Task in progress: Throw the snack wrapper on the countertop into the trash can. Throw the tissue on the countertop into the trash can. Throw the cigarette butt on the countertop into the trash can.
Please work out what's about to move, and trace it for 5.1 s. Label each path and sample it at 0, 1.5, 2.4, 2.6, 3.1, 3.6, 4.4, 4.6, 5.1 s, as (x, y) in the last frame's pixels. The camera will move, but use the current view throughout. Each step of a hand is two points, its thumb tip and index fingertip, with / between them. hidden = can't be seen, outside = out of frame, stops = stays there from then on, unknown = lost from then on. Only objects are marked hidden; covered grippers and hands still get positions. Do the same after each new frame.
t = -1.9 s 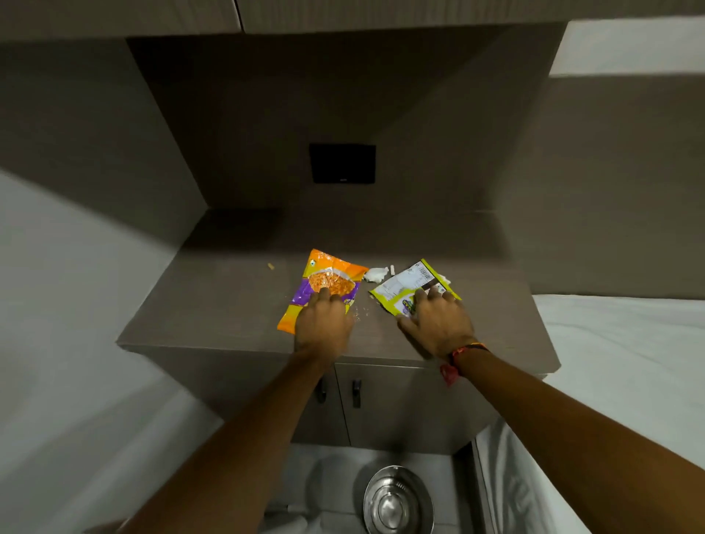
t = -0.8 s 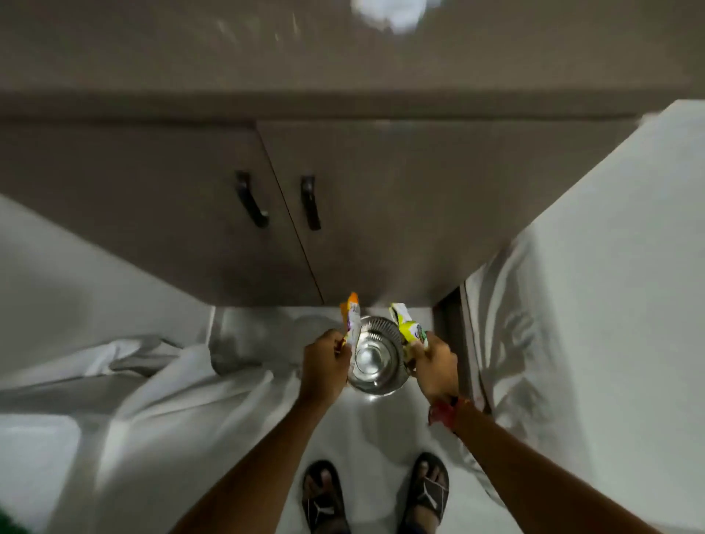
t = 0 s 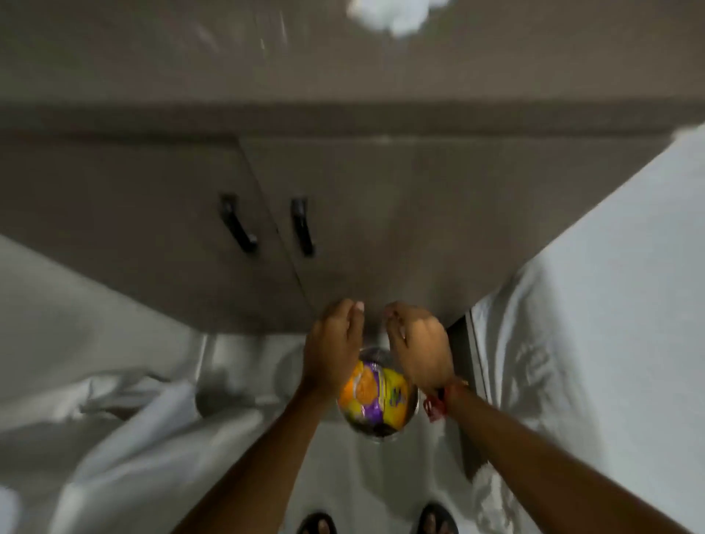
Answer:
flat white tissue: (391, 13) (399, 376) (360, 383) stops
white cigarette butt: outside outside outside outside outside outside (401, 349) hidden hidden
left hand: (356, 306)/(357, 325) (366, 376)/(360, 391) (317, 172)/(339, 181) outside outside outside (372, 372)/(371, 364) (356, 397)/(356, 392) (332, 402)/(343, 395)
right hand: (392, 316)/(385, 316) (401, 377)/(402, 374) (380, 227)/(374, 227) (395, 69)/(381, 71) outside outside (403, 358)/(400, 350) (406, 383)/(401, 382) (396, 414)/(386, 404)

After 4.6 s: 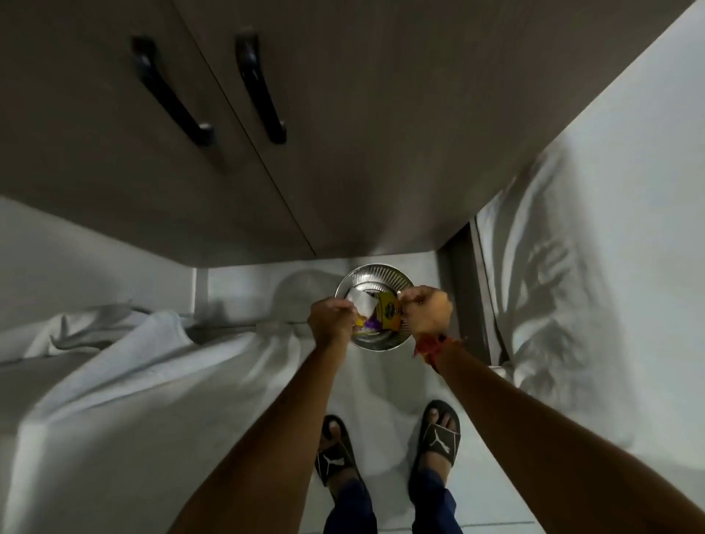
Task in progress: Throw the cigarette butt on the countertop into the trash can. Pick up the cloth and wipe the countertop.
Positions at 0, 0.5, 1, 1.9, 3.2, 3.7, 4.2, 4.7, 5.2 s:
folded green cloth: hidden outside outside outside (318, 316) (243, 242) hidden hidden hidden
left hand: (356, 315)/(355, 310) (330, 320)/(341, 313) outside outside (310, 340)/(299, 311) (213, 262)/(185, 235) unknown
right hand: (407, 297)/(402, 296) (399, 327)/(387, 318) outside outside (356, 377)/(368, 374) unknown

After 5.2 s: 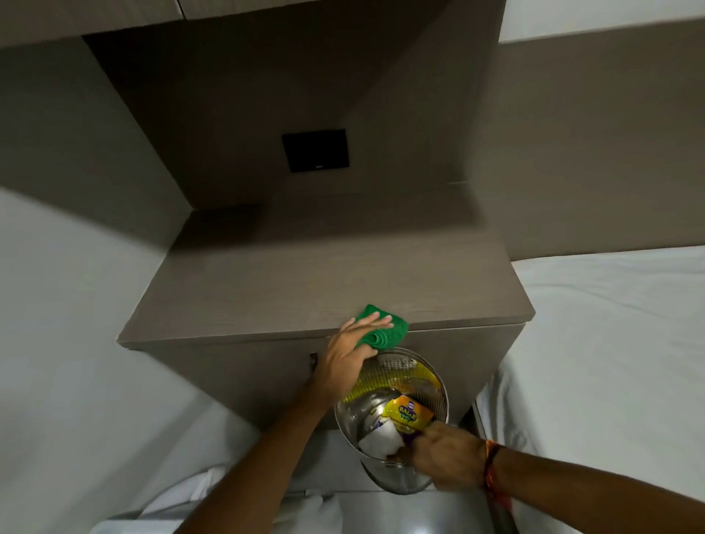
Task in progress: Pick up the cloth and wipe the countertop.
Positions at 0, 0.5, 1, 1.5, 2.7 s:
folded green cloth: hidden (391, 392) (358, 474) (374, 496) outside
steel mesh trash can: hidden (399, 417) (423, 458) (430, 474) outside

